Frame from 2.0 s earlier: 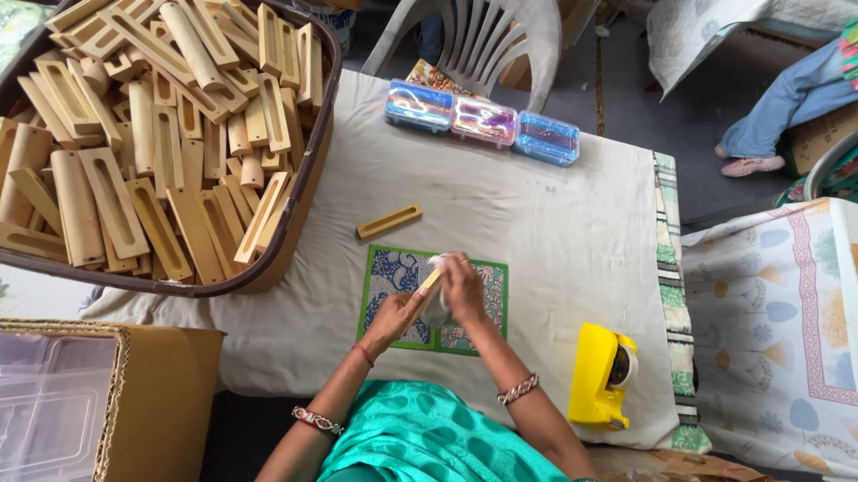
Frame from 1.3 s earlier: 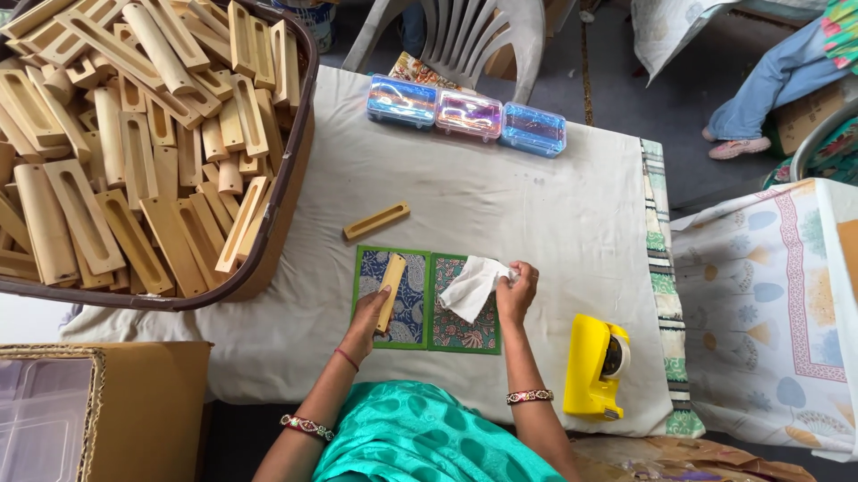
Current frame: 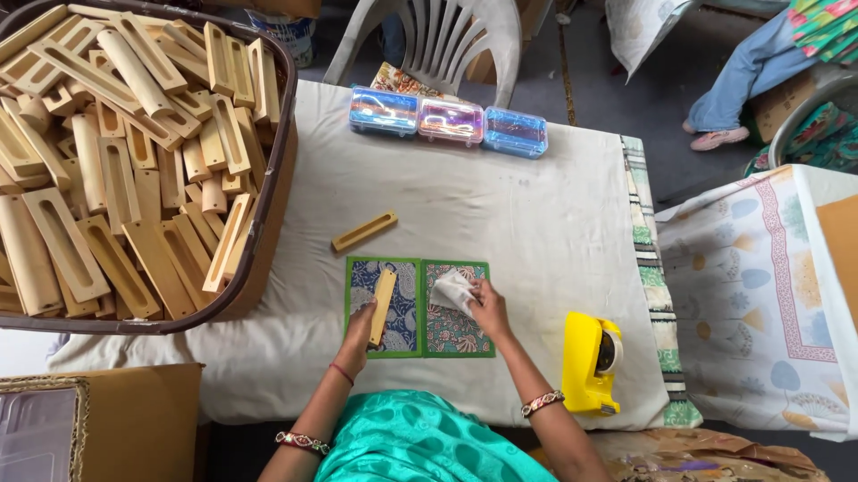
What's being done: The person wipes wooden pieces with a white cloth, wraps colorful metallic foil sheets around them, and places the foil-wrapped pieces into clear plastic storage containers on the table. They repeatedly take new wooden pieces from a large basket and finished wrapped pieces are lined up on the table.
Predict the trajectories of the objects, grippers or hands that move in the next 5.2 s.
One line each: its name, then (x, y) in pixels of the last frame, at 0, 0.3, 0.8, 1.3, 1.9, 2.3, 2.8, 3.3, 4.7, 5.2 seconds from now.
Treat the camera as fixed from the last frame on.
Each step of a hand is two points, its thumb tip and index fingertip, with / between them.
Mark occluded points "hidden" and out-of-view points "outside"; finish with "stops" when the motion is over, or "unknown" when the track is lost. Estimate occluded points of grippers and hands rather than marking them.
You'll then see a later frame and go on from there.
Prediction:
wooden piece with small hole: (382, 305) (382, 305) (392, 302) (396, 287) (395, 283) (408, 310) (399, 298) (399, 304) stops
white cloth: (454, 289) (457, 289) (419, 298) (389, 310) (390, 321) (437, 269) (410, 288) (420, 288) (426, 271) (432, 269)
left hand: (374, 299)/(382, 315) (373, 299)/(382, 315) (369, 290)/(396, 295) (366, 285)/(397, 298) (388, 288)/(402, 296) (398, 298)/(408, 317) (389, 288)/(407, 293) (393, 291)/(406, 309) (398, 283)/(416, 303) (400, 287)/(411, 323)
right hand: (470, 297)/(472, 284) (471, 294)/(476, 271) (426, 322)/(419, 305) (397, 334)/(390, 311) (398, 342)/(395, 319) (430, 281)/(432, 261) (406, 310)/(410, 295) (417, 309)/(417, 286) (414, 298)/(416, 276) (427, 271)/(421, 253)

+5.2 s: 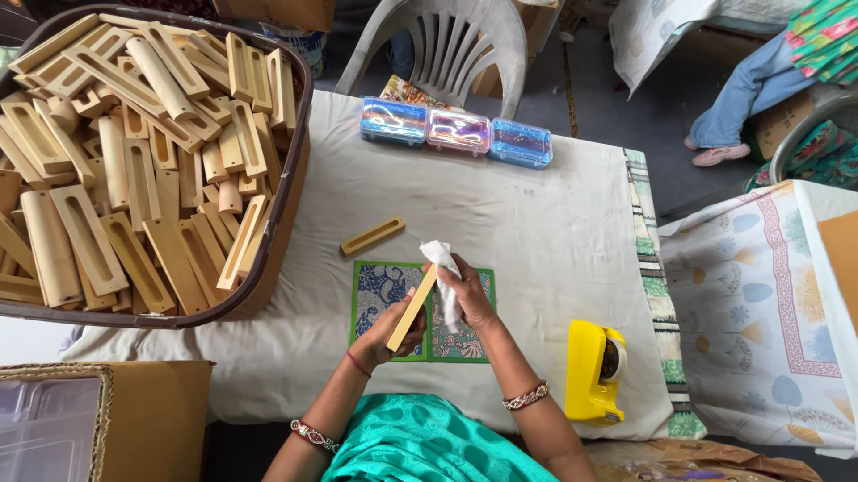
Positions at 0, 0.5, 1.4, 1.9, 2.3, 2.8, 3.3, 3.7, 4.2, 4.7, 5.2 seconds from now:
wooden piece with small hole: (412, 308) (409, 288) (460, 294) (479, 311) (485, 295) (420, 296) (414, 295) (416, 303) (424, 309) (457, 283) (460, 279)
slotted wooden piece: (371, 236) (371, 236) (371, 236) (388, 228) (430, 261) (417, 299) (409, 299) (412, 307) (422, 315) (456, 289) (458, 285)
white cloth: (442, 270) (402, 318) (539, 333) stops
left hand: (411, 287)/(421, 323) (396, 292)/(411, 303) (457, 298)/(463, 300) (383, 255)/(364, 231) (400, 276)/(404, 264) (390, 310)/(381, 279) (389, 308)/(385, 282) (393, 317)/(393, 293) (392, 325)/(390, 304) stops
right hand: (438, 271)/(433, 254) (400, 334)/(404, 314) (503, 309)/(514, 303) (472, 313)/(479, 299) (479, 308)/(490, 291) (431, 310)/(429, 287) (424, 308)/(421, 287) (427, 315)/(424, 294) (435, 325)/(434, 292) (465, 299)/(465, 275) (469, 295)/(470, 267)

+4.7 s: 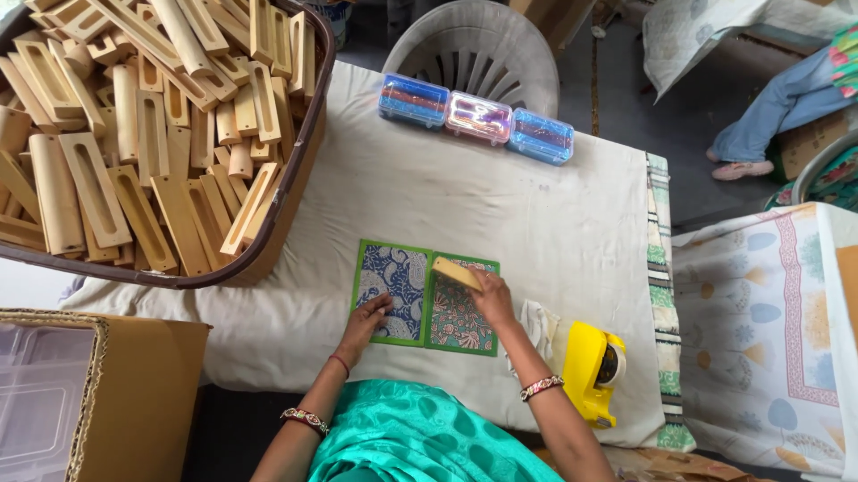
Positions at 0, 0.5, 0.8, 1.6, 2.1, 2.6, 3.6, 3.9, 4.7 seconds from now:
wooden piece with small hole: (457, 273) (461, 270) (466, 266) (489, 256) stops
slotted wooden piece: (456, 278) (458, 275) (464, 271) (477, 272) hidden hidden hidden hidden hidden
red and silver foil sheet: hidden hidden hidden hidden (822, 481) (822, 481) (764, 478) outside outside
left hand: (384, 310)/(388, 294) (382, 310)/(387, 296) (379, 312)/(386, 298) (377, 309)/(381, 298) (358, 275)/(367, 277) (355, 268)/(365, 272) (349, 279)/(356, 283) stops
right hand: (464, 289)/(466, 265) (469, 285)/(472, 258) (475, 280)/(476, 255) (490, 339)/(507, 321) (519, 358)/(524, 355) outside outside outside outside

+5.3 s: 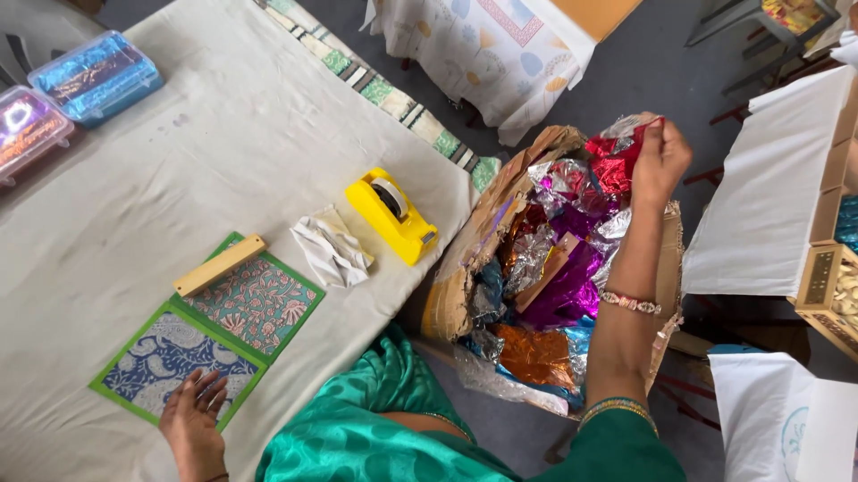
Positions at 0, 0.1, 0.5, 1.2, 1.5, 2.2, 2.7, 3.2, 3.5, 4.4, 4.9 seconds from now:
red and silver foil sheet: (617, 158) (610, 159) (570, 229) (544, 242) (534, 249) (552, 208) (515, 282) (473, 229) (529, 240) (544, 220) (544, 220)
blue and silver foil sheet: hidden hidden (559, 186) (559, 186) (577, 217) (589, 211) (573, 196) (558, 202) (567, 157) (582, 170) (551, 191)
left hand: (188, 384)/(198, 374) (215, 362)/(223, 351) (437, 292)/(434, 261) (506, 269)/(513, 241) (503, 280)/(517, 255) (542, 245)/(526, 205) (498, 306)/(497, 307) (438, 268)/(451, 257) (496, 300)/(511, 279) (551, 248)/(531, 226) (511, 228)/(521, 251)
right hand: (654, 124)/(644, 121) (636, 138)/(623, 131) (564, 254)/(559, 251) (573, 252)/(582, 231) (619, 195)/(619, 190) (593, 177)/(593, 175) (596, 177)/(603, 181) (581, 182)/(600, 165) (554, 227)/(572, 196) (555, 275)/(565, 272) (588, 242)/(598, 224)

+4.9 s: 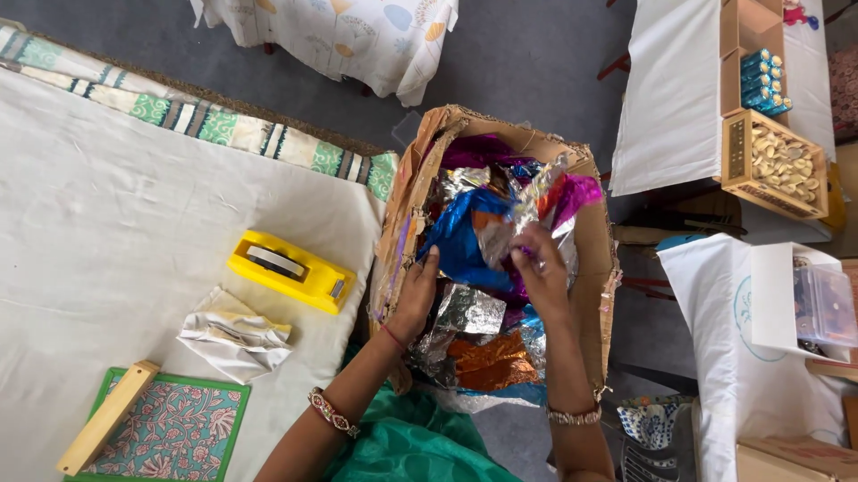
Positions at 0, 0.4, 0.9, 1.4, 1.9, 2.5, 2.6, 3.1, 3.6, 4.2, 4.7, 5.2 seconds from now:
blue and silver foil sheet: (468, 238) (427, 222) (392, 239) (341, 236) (383, 242) (336, 269) (362, 261) (400, 158) (479, 180) (306, 95) (136, 347) (232, 370)
turquoise and gold foil scraps: (526, 214) (500, 221) (472, 222) (434, 223) (433, 237) (451, 225) (471, 207) (448, 232) (473, 267) (466, 221) hidden hidden
left hand: (434, 251)/(448, 269) (386, 242)/(399, 253) (346, 264)/(364, 262) (309, 276)/(327, 266) (386, 302)/(390, 272) (253, 294)/(262, 266) (238, 302)/(251, 282) (389, 207)/(318, 165) (457, 182)/(425, 149) (245, 150)/(247, 133) (174, 399)/(176, 403) (194, 430)/(189, 413)
right hand: (512, 255)/(518, 232) (501, 240)/(509, 216) (449, 207)/(461, 162) (412, 248)/(432, 203) (437, 269)/(448, 233) (493, 227)/(499, 214) (511, 209)/(521, 191) (487, 270)/(468, 253) (488, 287)/(471, 270) (504, 215)/(492, 197) (464, 161)/(461, 138) (502, 168)/(504, 152)

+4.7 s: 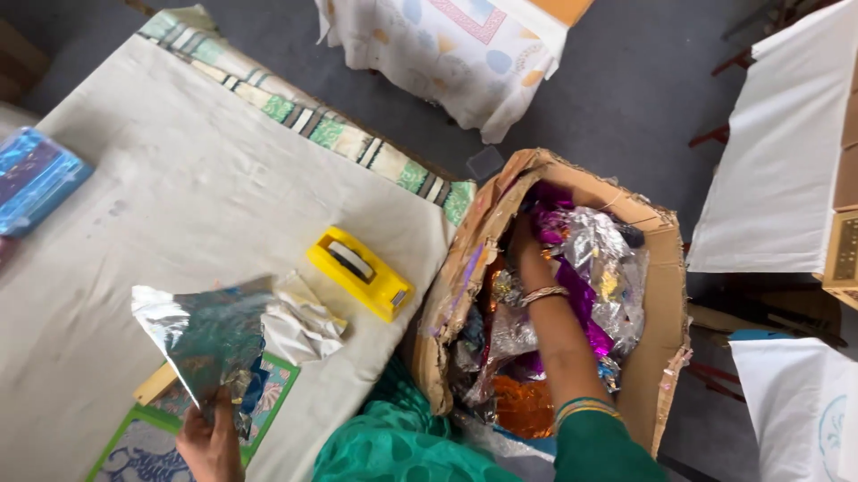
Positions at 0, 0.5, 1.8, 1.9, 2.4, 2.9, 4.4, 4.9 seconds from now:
blue and silver foil sheet: (208, 335) (279, 374) (209, 459) (210, 456) (228, 436) (239, 472) (229, 430) (231, 456)
left hand: (225, 389)/(227, 392) (238, 419)/(237, 402) (195, 473)/(197, 452) (188, 481)/(192, 461) (185, 478)/(197, 464) (215, 463)/(223, 453) (194, 455)/(199, 444) outside
right hand: (537, 206)/(537, 181) (570, 224)/(576, 206) (169, 447)/(177, 438) (194, 434)/(193, 417) (255, 399)/(256, 387) outside outside/(218, 455) (174, 453)/(182, 443)

